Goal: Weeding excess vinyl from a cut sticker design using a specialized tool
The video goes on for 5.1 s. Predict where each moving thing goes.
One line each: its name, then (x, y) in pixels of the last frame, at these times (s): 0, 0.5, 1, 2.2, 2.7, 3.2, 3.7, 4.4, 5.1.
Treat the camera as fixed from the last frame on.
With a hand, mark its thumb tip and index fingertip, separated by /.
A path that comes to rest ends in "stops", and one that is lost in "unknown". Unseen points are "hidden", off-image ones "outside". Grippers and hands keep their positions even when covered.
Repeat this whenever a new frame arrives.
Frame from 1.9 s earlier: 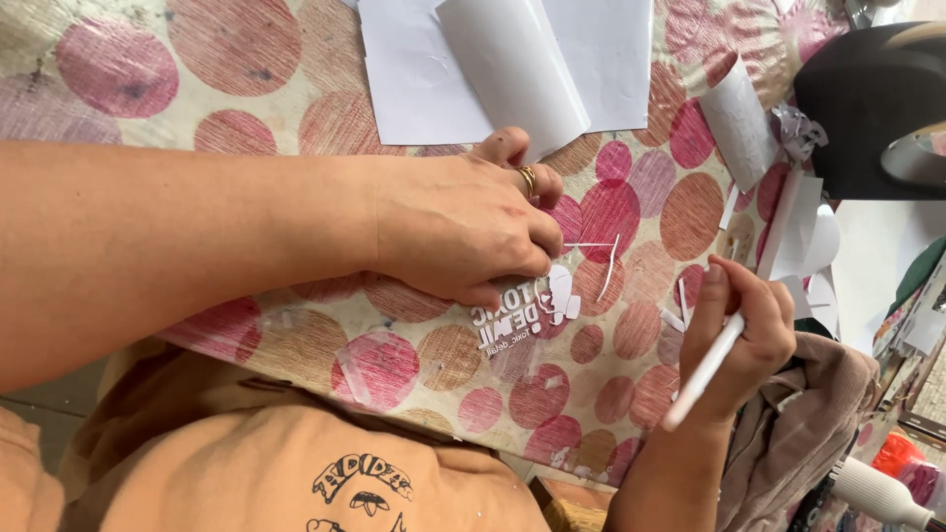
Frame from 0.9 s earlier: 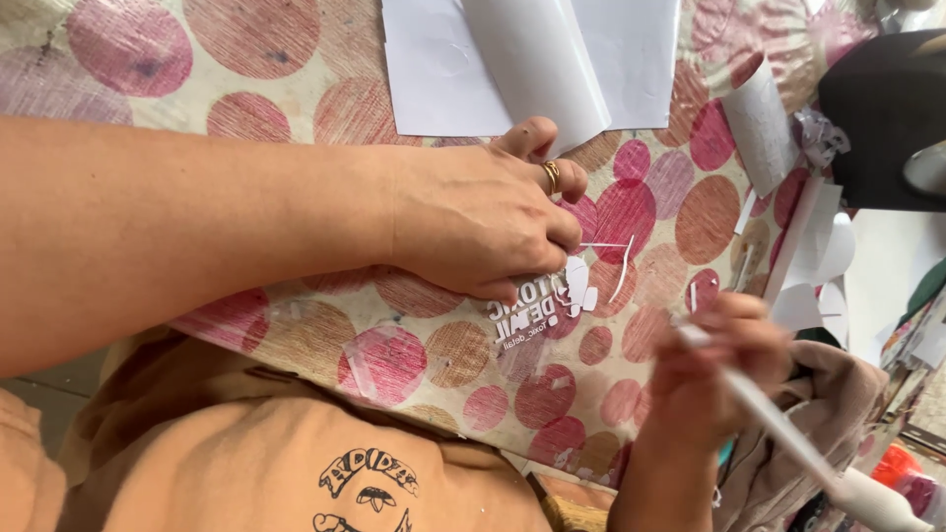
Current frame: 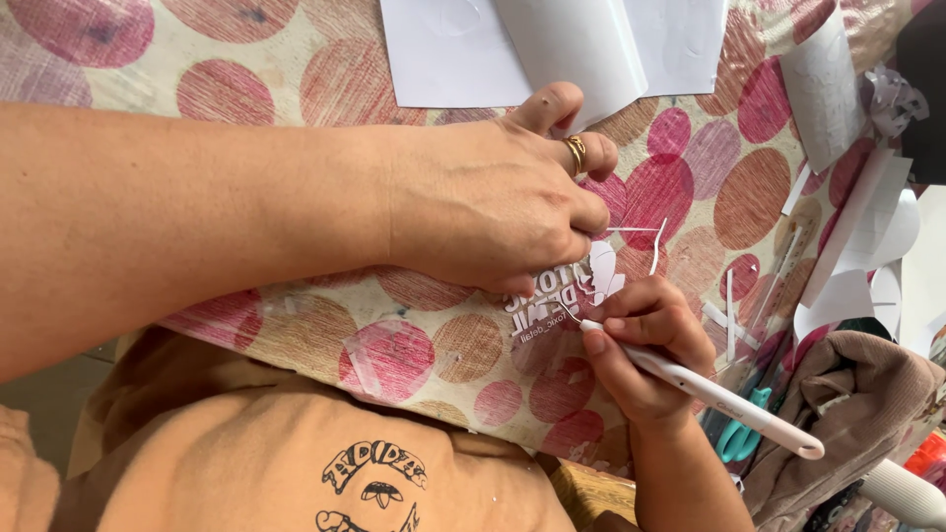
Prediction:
white weeding hook tool: (695, 386) (693, 391) (697, 382) (719, 378) (834, 312) (707, 335) (870, 379) (870, 369) (859, 389)
left hand: (518, 280)/(546, 250) (551, 294)/(553, 256) (547, 294)/(550, 251) (515, 285)/(547, 249) (525, 290)/(556, 250) (532, 292)/(550, 251) (529, 291)/(550, 251) (538, 297)/(552, 252) (541, 297)/(550, 249)
right hand: (591, 332)/(624, 340) (585, 333)/(619, 344) (589, 329)/(623, 338) (605, 341)/(633, 351) (789, 248)/(788, 280) (693, 257)/(707, 270) (818, 299)/(799, 268) (889, 315)/(843, 259) (872, 337)/(858, 262)

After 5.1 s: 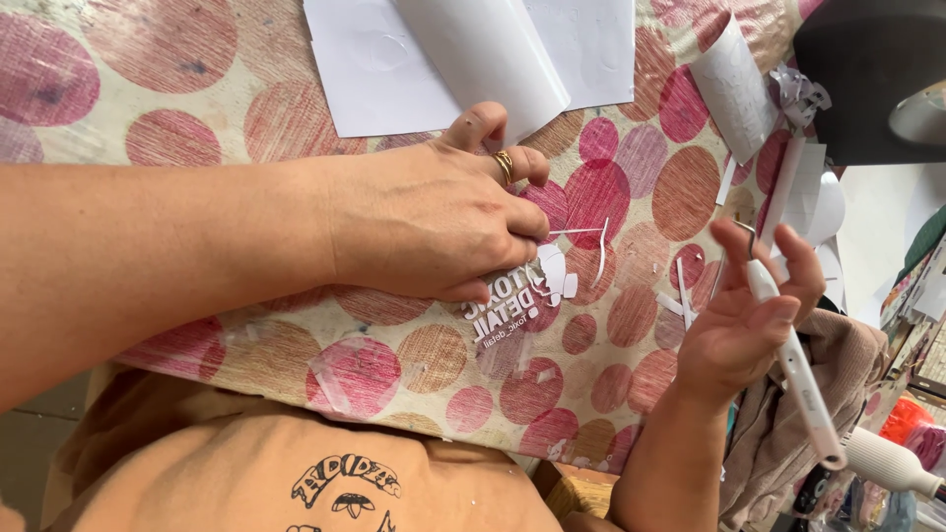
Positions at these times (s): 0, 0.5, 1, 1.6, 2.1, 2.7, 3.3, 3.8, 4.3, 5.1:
white weeding hook tool: (791, 355) (700, 375) (644, 365) (638, 374) (642, 366) (655, 355) (647, 371) (657, 361) (763, 293) (769, 306)
left hand: (497, 301)/(503, 256) (481, 302)/(499, 257) (478, 294)/(498, 261) (476, 297)/(499, 261) (477, 300)/(501, 259) (474, 292)/(499, 261) (476, 299)/(498, 262) (490, 304)/(504, 266) (482, 292)/(516, 254) (494, 293)/(517, 254)
right hand: (792, 305)/(777, 240) (631, 340)/(621, 332) (542, 339)/(570, 338) (539, 340)/(567, 342) (542, 340)/(571, 341) (553, 339)/(581, 341) (545, 341)/(573, 344) (559, 341)/(584, 342) (708, 242)/(712, 265) (711, 257)/(722, 256)

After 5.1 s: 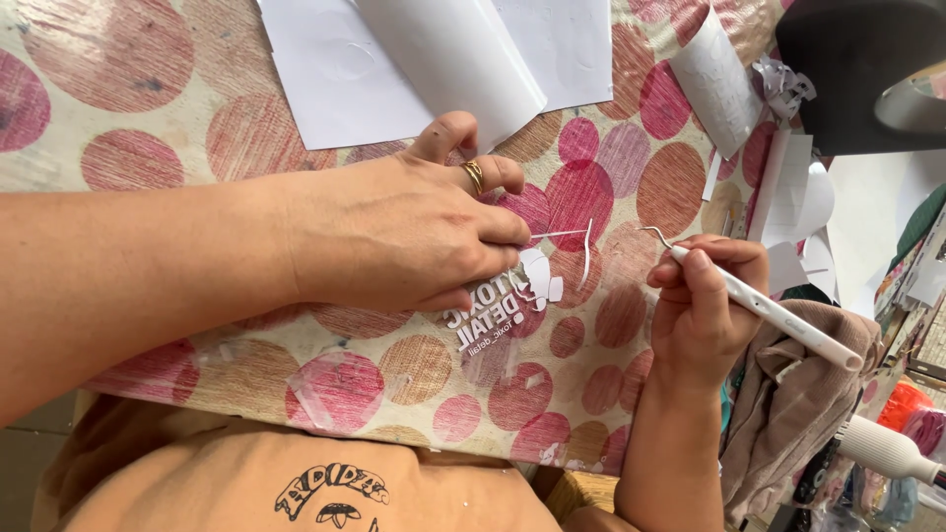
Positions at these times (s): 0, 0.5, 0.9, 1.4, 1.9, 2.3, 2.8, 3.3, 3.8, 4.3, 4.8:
white weeding hook tool: (757, 303) (779, 336) (793, 355) (794, 355) (712, 399) (710, 407) (701, 401) (646, 412) (662, 417) (692, 398) (659, 405)
white vinyl sticker design on clear backing: (501, 301) (501, 301) (501, 301) (492, 303) (487, 307) (469, 304) (471, 311) (467, 327) stops
left hand: (476, 301)/(499, 259) (465, 304)/(489, 264) (460, 300)/(472, 268) (444, 313)/(481, 253) (451, 325)/(467, 250) (472, 245)/(475, 255) (474, 270)/(475, 258) (541, 341)/(530, 326) (545, 313)/(510, 318) (517, 209)/(476, 214) (542, 279)/(498, 288)
right hand: (697, 255)/(708, 253) (696, 267)/(716, 266) (729, 271)/(713, 261) (730, 283)/(701, 261) (672, 317)/(666, 271) (653, 310)/(638, 294) (610, 334)/(631, 327) (556, 366)/(585, 343) (593, 379)/(611, 354) (631, 349)/(646, 332) (573, 363)/(601, 334)

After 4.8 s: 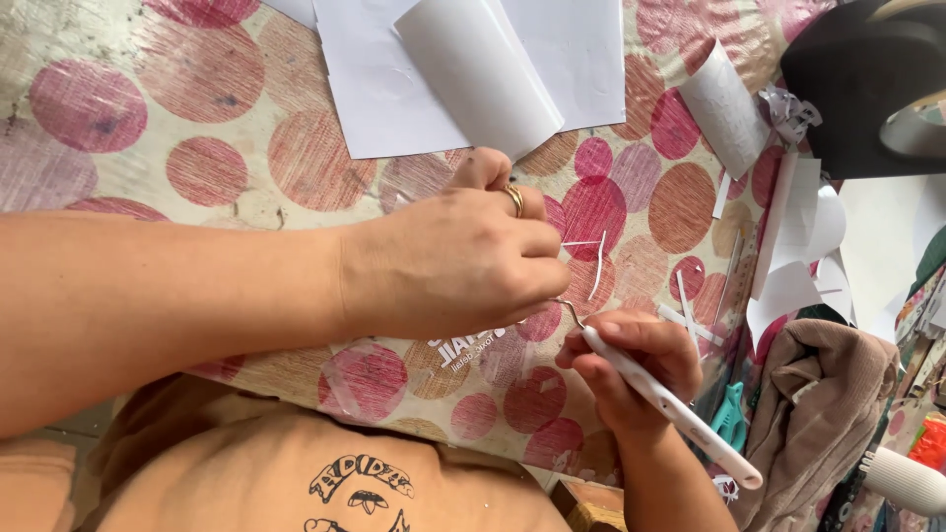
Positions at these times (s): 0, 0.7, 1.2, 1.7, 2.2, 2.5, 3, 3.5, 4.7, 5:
white weeding hook tool: (665, 402) (669, 407) (705, 399) (735, 417) (740, 379) (693, 355) (681, 344) stops
left hand: (555, 278)/(513, 285) (561, 246)/(517, 247) unknown
right hand: (583, 361)/(610, 334) (583, 362)/(613, 338) (635, 331)/(658, 317) (657, 325)/(689, 329) (633, 323)/(648, 316) (592, 312)/(616, 318) (575, 309)/(601, 317) stops

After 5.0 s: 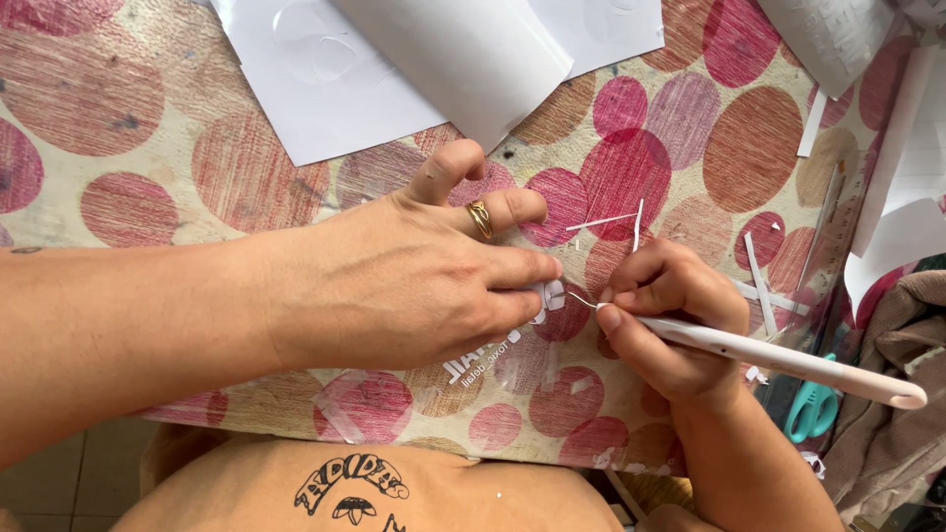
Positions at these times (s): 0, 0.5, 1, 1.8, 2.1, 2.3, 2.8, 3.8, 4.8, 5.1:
white weeding hook tool: (751, 350) (753, 347) (757, 348) (771, 346) (798, 318) (785, 348) (787, 339) (797, 371) (773, 346) (770, 338)
white vinyl sticker design on clear backing: (491, 343) (491, 343) (491, 343) (491, 343) (488, 336) (491, 333) (503, 325) (484, 352) stops
left hand: (496, 312)/(512, 312) (496, 309)/(516, 312) (494, 311)/(520, 311) (500, 312)/(518, 310) (500, 293)/(506, 304) (505, 296)/(517, 306) (538, 327)/(538, 304) (493, 350)/(533, 297) (495, 336)/(495, 300) (500, 346)/(494, 303)
right hand: (601, 309)/(635, 317) (604, 310)/(636, 318) (605, 311)/(636, 318) (611, 313)/(641, 323) (671, 302)/(689, 302) (650, 325)/(674, 324) (654, 316)/(678, 317) (655, 315)/(682, 319) (610, 306)/(643, 314) (612, 312)/(636, 321)

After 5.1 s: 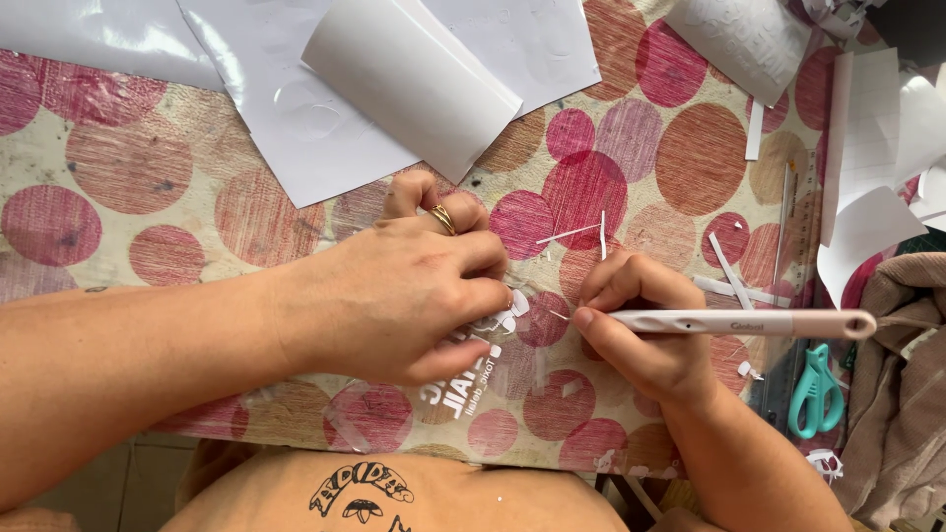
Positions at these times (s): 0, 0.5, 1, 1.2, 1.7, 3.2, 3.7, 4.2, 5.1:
white weeding hook tool: (717, 321) (744, 296) (700, 393) (754, 349) (736, 347) (732, 341) (722, 342) (691, 351) (688, 347)
white vinyl sticker design on clear backing: (471, 355) (467, 350) (448, 374) (454, 340) stops
left hand: (479, 349)/(472, 312) (473, 333)/(496, 314) (539, 342)/(505, 334) (518, 234)/(463, 251) (507, 185)/(435, 168) (520, 234)/(454, 226) (502, 258)/(510, 248) (466, 325)/(487, 329) (460, 343)/(486, 324)
right hand: (578, 311)/(601, 317) (621, 309)/(640, 310) (598, 367)/(624, 347) (656, 317)/(669, 304) (618, 307)/(639, 302) (607, 304)/(632, 300) (594, 305)/(621, 303) (563, 313)/(590, 318) (561, 311)/(591, 317)

